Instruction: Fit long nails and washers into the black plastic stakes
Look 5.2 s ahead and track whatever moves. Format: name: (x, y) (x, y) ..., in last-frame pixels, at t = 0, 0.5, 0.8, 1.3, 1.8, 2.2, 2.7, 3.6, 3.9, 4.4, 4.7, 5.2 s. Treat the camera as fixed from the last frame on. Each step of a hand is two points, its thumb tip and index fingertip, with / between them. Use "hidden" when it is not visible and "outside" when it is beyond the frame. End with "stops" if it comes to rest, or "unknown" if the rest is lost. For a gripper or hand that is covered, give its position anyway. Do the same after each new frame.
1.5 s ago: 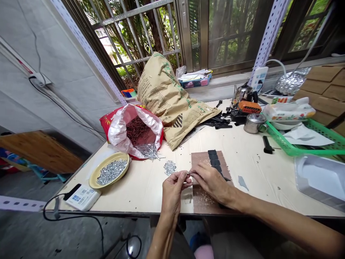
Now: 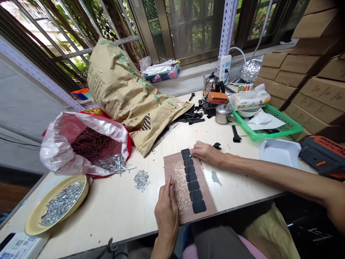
black plastic stake with nail: (207, 150) (207, 172) (202, 183) (216, 167) (209, 172) (205, 171) outside hidden hidden hidden hidden hidden
bunch of black plastic stakes: hidden hidden hidden hidden hidden hidden hidden (185, 116) (180, 120) (184, 134) (180, 139) (172, 164)
loose pile of black plastic stakes: (191, 117) (191, 117) (191, 117) (191, 117) (191, 117) (191, 117) hidden hidden (173, 122) (168, 135) (183, 133) (183, 133)
left hand: (173, 189)/(172, 177) (181, 187)/(180, 178) (184, 185)/(186, 192) (185, 183)/(179, 172) (177, 185)/(168, 174) (174, 185)/(168, 175) (176, 181)/(170, 170) (180, 158)/(175, 150) (180, 158)/(175, 149) (177, 158)/(174, 150) (165, 155)/(170, 150) (162, 174)/(165, 157)
right hand: (194, 163)/(194, 167) (194, 178)/(191, 179) (192, 187)/(189, 183) (200, 169)/(198, 169) (196, 173)/(199, 176) (193, 181)/(194, 182) (317, 208)/(302, 195) (176, 120)/(183, 109) (175, 125)/(176, 117) (183, 139)/(179, 136) (172, 138)/(176, 141) (164, 160)/(170, 166)

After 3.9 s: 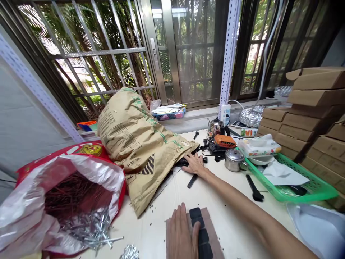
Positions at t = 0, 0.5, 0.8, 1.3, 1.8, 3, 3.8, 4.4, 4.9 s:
bunch of black plastic stakes: (189, 162) (195, 184) (195, 196) (192, 255) (174, 258) outside outside outside outside
loose pile of black plastic stakes: (181, 163) (176, 184) (196, 184) stops
left hand: (192, 223)/(184, 205) (191, 226)/(185, 209) (178, 228)/(182, 214) outside/(181, 238) outside/(182, 250) outside/(183, 257) outside/(155, 251) outside/(150, 252) outside
right hand: (182, 168)/(184, 158) (194, 191)/(189, 186) (187, 195)/(189, 198) (183, 251)/(187, 255) outside/(168, 242) (220, 202)/(218, 198) (186, 188)/(184, 189) outside (127, 257)/outside

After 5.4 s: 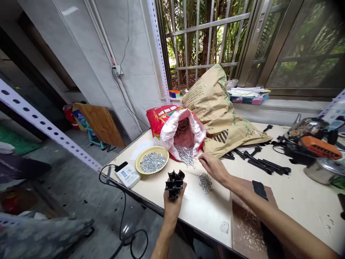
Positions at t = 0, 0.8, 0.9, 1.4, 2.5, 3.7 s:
bunch of black plastic stakes: (175, 185) (172, 179) (169, 180) (169, 174) (168, 174) (180, 174)
left hand: (186, 184)/(181, 182) (185, 181)/(182, 178) (183, 179)/(179, 176) (181, 177)/(177, 175) (181, 176)/(178, 175) (190, 179)/(186, 176)
right hand: (201, 161)/(199, 161) (195, 158)/(195, 158) (194, 161)/(197, 163) (202, 157)/(201, 158) (197, 156)/(197, 160) (190, 161)/(188, 153)

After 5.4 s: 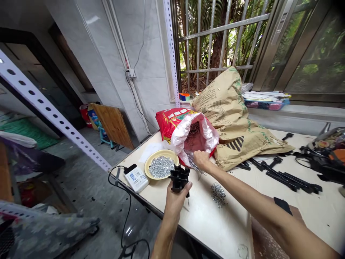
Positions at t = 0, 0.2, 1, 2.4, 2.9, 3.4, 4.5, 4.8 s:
bunch of black plastic stakes: (180, 178) (180, 179) (190, 181) (200, 182) (201, 183) (204, 176) (250, 190) (265, 201)
handful of long silver nails: (196, 162) (197, 162) (203, 166) (207, 171) hidden hidden hidden hidden
left hand: (191, 183)/(185, 179) (192, 183)/(185, 177) (198, 188)/(193, 181) (215, 193)/(205, 185) (217, 187)/(211, 183) (214, 172)/(204, 164) (215, 175)/(211, 173) (221, 180)/(211, 169)

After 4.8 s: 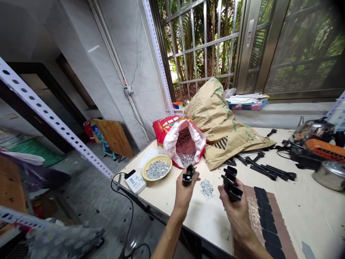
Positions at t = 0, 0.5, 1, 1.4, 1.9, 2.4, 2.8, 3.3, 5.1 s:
bunch of black plastic stakes: (231, 186) (235, 189) (238, 191) (205, 181) (232, 174) (233, 165) (242, 166) (252, 170) (249, 170)
loose pile of black plastic stakes: (267, 170) (267, 170) (267, 170) (267, 170) (267, 170) (267, 170) (273, 160) (273, 153) (276, 160)
left hand: (197, 172)/(192, 165) (190, 170)/(190, 173) unknown
right hand: (221, 189)/(228, 179) (223, 192)/(229, 181) (225, 194)/(230, 187) (209, 188)/(211, 176) (236, 174)/(228, 168) (231, 169)/(227, 160) (260, 167)/(254, 156) (263, 158)/(262, 150) (250, 186)/(245, 190)

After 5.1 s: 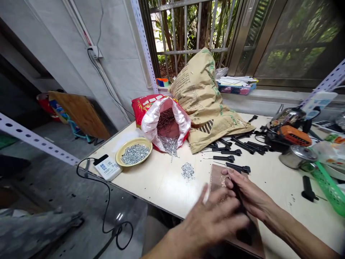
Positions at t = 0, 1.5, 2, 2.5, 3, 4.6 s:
black plastic stake with nail: (239, 196) (239, 194) (245, 196) (248, 199) (248, 200) (272, 178)
left hand: (230, 226)/(246, 221) (205, 181)/(204, 180) (210, 182)/(210, 181) (214, 184)/(213, 182) (217, 185)/(214, 185) (224, 200)/(227, 184)
right hand: (229, 172)/(223, 175) (216, 185)/(210, 183) (221, 189)/(216, 188) (224, 189)/(220, 186) (225, 190)/(221, 191) (252, 182)/(249, 188)

